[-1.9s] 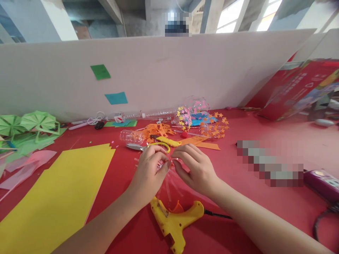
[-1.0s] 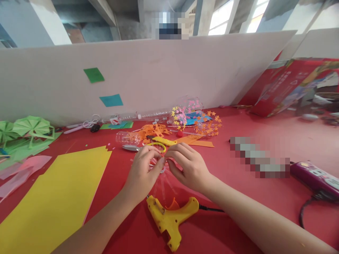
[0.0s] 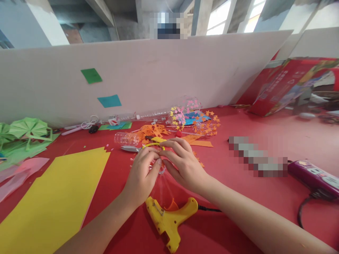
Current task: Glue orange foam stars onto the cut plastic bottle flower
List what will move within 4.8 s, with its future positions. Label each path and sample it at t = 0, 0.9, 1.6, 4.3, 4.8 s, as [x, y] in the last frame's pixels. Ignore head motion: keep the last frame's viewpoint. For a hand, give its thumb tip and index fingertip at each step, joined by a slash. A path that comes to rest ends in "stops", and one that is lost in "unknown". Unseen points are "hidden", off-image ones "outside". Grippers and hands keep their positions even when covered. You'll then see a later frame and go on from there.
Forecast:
orange foam star: [160, 157] [161, 156] [163, 155] hidden [155, 147]
left hand: [159, 158]/[162, 164] [158, 157]/[162, 163] [161, 165]/[164, 155] [149, 174]/[153, 176] [155, 180]/[160, 180]
right hand: [165, 160]/[158, 157] [166, 160]/[166, 166] [172, 157]/[165, 157] [159, 159]/[157, 155] [175, 140]/[166, 137]

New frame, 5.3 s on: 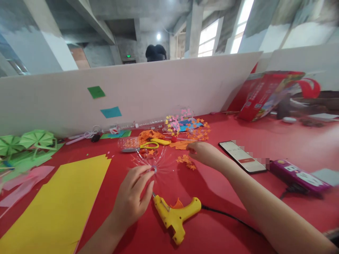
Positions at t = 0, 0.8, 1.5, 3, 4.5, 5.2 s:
yellow hot glue gun: [174, 217] [174, 217] [174, 217] [174, 217] [170, 176] [173, 179]
orange foam star: hidden hidden [184, 153] [161, 189] [134, 164] [144, 169]
left hand: [150, 184]/[158, 175] [158, 188]/[165, 184] [152, 184]/[159, 181] [159, 187]/[156, 199] [129, 167]/[131, 172] [140, 173]/[142, 179]
right hand: [190, 152]/[186, 152] [181, 162]/[183, 164] [185, 155]/[185, 157] [168, 196]/[170, 200] [168, 183]/[169, 183] [169, 192]/[174, 193]

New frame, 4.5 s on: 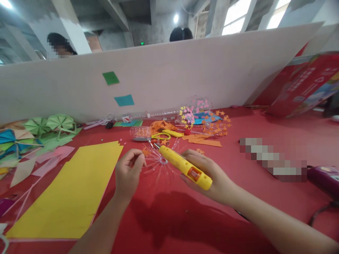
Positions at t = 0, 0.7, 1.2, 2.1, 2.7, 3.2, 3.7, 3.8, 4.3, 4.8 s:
yellow hot glue gun: [185, 168] [189, 172] [189, 171] [189, 171] [190, 171] [189, 172] [175, 204] [169, 214] [171, 205] [171, 205]
orange foam star: [146, 152] [156, 157] [155, 157] [155, 157] [156, 157] [155, 158] [140, 150] [140, 149] [160, 162] [163, 166]
left hand: [141, 154]/[143, 159] [152, 161]/[153, 167] [151, 161]/[153, 167] [152, 161]/[153, 167] [152, 161]/[153, 167] [151, 162]/[154, 167] [137, 153]/[139, 157] [137, 152]/[139, 156] [157, 163]/[156, 168] [162, 164]/[160, 172]
right hand: [182, 174]/[184, 175] [183, 184]/[187, 186] [183, 183]/[184, 184] [182, 181]/[181, 183] [182, 181]/[185, 184] [182, 181]/[190, 186] [179, 209]/[178, 205] [181, 219]/[176, 212] [179, 176]/[174, 180] [174, 159]/[173, 165]

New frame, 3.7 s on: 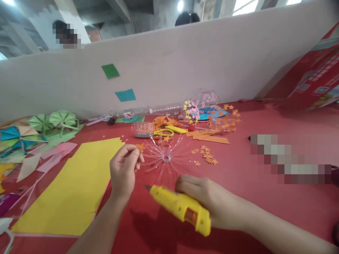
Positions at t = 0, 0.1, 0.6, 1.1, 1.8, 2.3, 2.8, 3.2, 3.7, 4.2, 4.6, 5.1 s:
yellow hot glue gun: [179, 206] [171, 216] [175, 208] stops
orange foam star: [141, 147] [141, 146] [163, 161] [166, 165] [160, 149] [164, 154] stops
left hand: [137, 151]/[140, 155] [137, 150]/[140, 154] [159, 162]/[158, 168] [165, 163]/[162, 172] [161, 150]/[162, 147] [161, 153]/[164, 151] [162, 155]/[166, 154] [163, 156]/[167, 153] [161, 152]/[165, 155] [161, 152]/[165, 156] stops
right hand: [182, 211]/[182, 208] [185, 222]/[179, 214] [182, 177]/[177, 181] [178, 159]/[177, 165] [173, 147]/[173, 150] [172, 153]/[171, 155] stops

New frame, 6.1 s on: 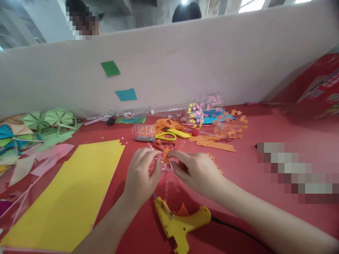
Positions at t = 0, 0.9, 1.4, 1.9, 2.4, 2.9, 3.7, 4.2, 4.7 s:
orange foam star: hidden hidden hidden hidden hidden hidden [210, 156] [185, 197] [185, 197]
left hand: [159, 159]/[163, 157] [165, 165]/[170, 168] [159, 161]/[158, 165] [125, 153]/[127, 159] [138, 163]/[137, 165] [136, 161]/[134, 168] [162, 187]/[165, 192] [185, 197]/[190, 197] [181, 196]/[183, 206]
right hand: [176, 162]/[169, 159] [178, 166]/[177, 173] [194, 153]/[194, 158] [214, 153]/[207, 154] [205, 174]/[206, 175] [205, 170]/[206, 174] [213, 160]/[210, 163] [191, 202]/[184, 197] [193, 197]/[194, 206]

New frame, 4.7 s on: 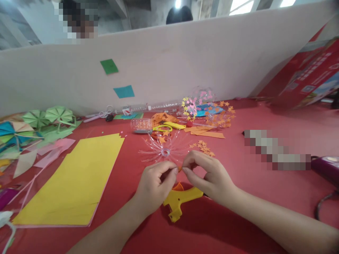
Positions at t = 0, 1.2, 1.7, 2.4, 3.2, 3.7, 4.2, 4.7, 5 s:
yellow hot glue gun: [176, 198] [176, 198] [170, 200] [174, 201] [174, 201] [171, 201] [190, 162] stops
orange foam star: [179, 169] [153, 154] [160, 156] [178, 171] [177, 174] [144, 144] [150, 147] [157, 152] [157, 152]
left hand: [176, 170]/[178, 178] [151, 153]/[153, 157] [159, 159]/[160, 165] [177, 175]/[175, 183] [171, 173]/[172, 182] [140, 146]/[142, 151] [148, 150]/[149, 154] [156, 155]/[157, 160] [155, 155]/[156, 161]
right hand: [186, 169]/[187, 175] [185, 203]/[179, 196] [174, 188]/[175, 193] [183, 172]/[185, 181] [183, 176]/[185, 185] [190, 205]/[177, 201] [184, 173]/[187, 174] stops

